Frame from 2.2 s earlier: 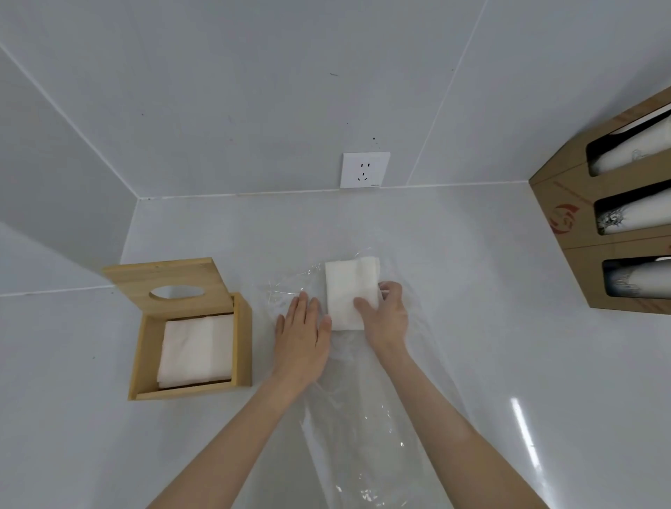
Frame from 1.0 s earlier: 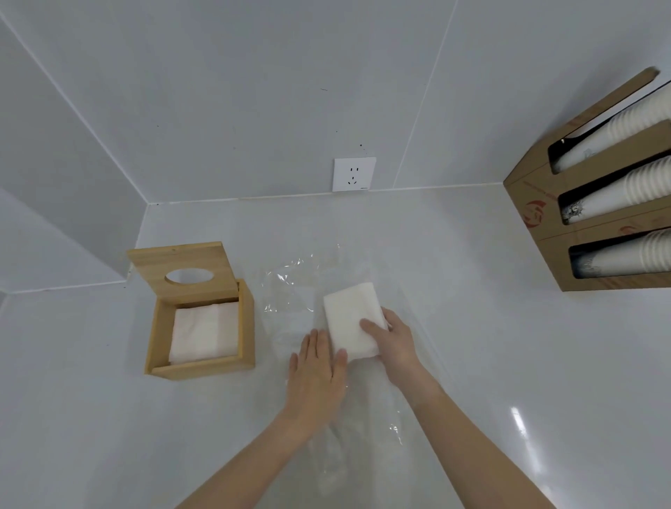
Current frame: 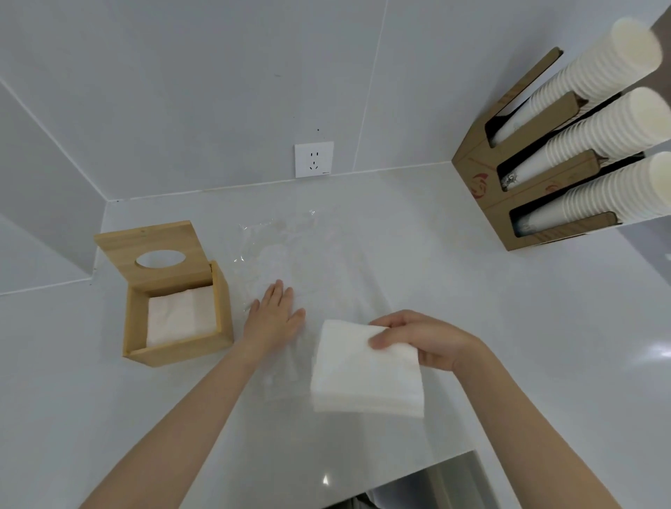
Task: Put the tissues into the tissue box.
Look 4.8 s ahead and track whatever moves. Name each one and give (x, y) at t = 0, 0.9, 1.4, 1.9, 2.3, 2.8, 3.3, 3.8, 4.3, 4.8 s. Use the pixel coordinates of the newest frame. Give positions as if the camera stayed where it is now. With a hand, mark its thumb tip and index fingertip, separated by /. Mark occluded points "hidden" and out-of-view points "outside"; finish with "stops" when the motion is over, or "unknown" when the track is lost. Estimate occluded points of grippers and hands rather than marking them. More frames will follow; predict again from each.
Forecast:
white tissue stack: (368, 367) (202, 303) (160, 305) (171, 308) (175, 311) (174, 310) (182, 311) (180, 312) (174, 309) (174, 309)
left hand: (297, 307)/(285, 286) (179, 313)/(182, 293) (135, 311)/(123, 303) (140, 306)/(157, 300) (147, 309)/(166, 300) (155, 314)/(151, 301) (169, 324)/(154, 293) (164, 339)/(150, 294) (137, 285)/(121, 270) (113, 245)/(116, 222)
right hand: (369, 344)/(354, 344) (229, 292)/(229, 297) (196, 291)/(208, 282) (205, 291)/(202, 283) (213, 302)/(204, 287) (222, 309)/(207, 299) (208, 298)/(216, 288) (217, 315)/(219, 286) (206, 264)/(207, 266) (181, 219)/(175, 219)

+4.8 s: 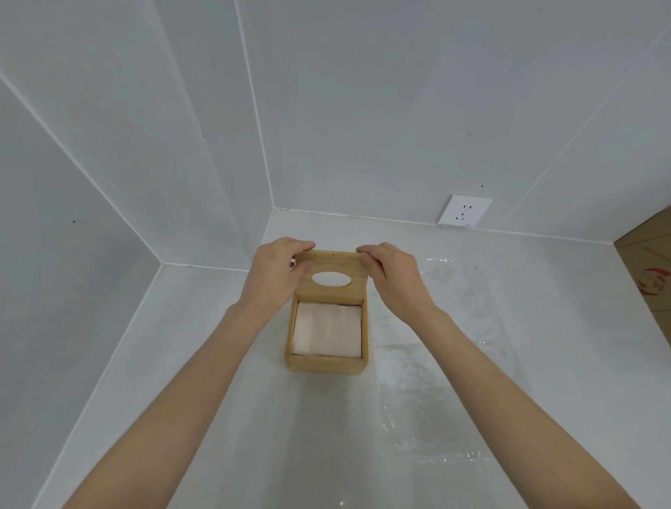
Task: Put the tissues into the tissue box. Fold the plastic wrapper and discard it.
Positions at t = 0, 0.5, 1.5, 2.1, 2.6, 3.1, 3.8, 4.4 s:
clear plastic wrapper: (440, 348) (440, 348) (440, 348) (440, 348) (446, 350) (446, 351) (487, 315) (491, 321)
wooden tissue box lid with oval slot: (331, 276) (331, 281) (329, 323) stops
left hand: (306, 259)/(312, 240) (303, 269)/(309, 254) (313, 353)/(313, 353) (415, 352)/(403, 324) (409, 352)/(383, 324) (395, 347)/(390, 313) (410, 278)/(413, 264) (426, 292)/(432, 290)
right hand: (367, 252)/(356, 248) (368, 262)/(355, 266) (372, 365)/(353, 351) (508, 335)/(506, 323) (495, 337)/(507, 327) (498, 335)/(494, 324) (575, 297)/(570, 280) (563, 323)/(563, 317)

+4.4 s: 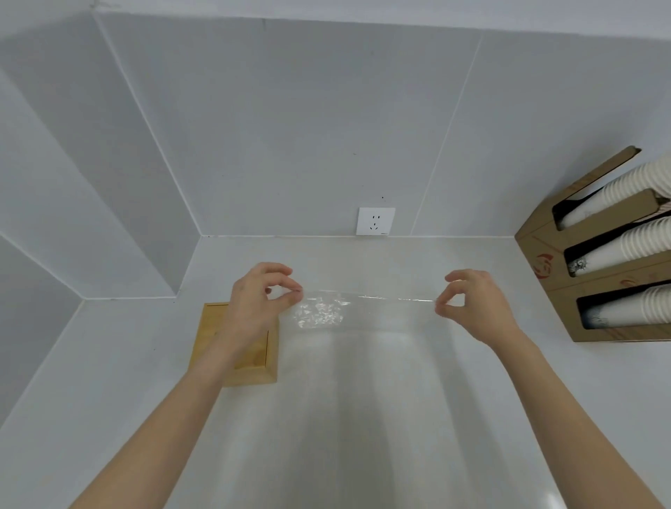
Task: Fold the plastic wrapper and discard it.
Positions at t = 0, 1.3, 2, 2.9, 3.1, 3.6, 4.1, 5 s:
clear plastic wrapper: (367, 313) (354, 321) (354, 312) (353, 355) (355, 366) (338, 354) (222, 446) outside
left hand: (302, 292)/(304, 289) (321, 313)/(330, 302) (311, 315)/(323, 297) (325, 323)/(331, 296) (341, 321)/(344, 296) (289, 340)/(333, 342) (187, 473)/(187, 468) outside
right hand: (435, 308)/(436, 302) (392, 313)/(384, 309) (399, 316)/(387, 304) (390, 344)/(384, 326) (369, 346)/(357, 335) (354, 342)/(346, 335) (246, 431)/(243, 426) outside

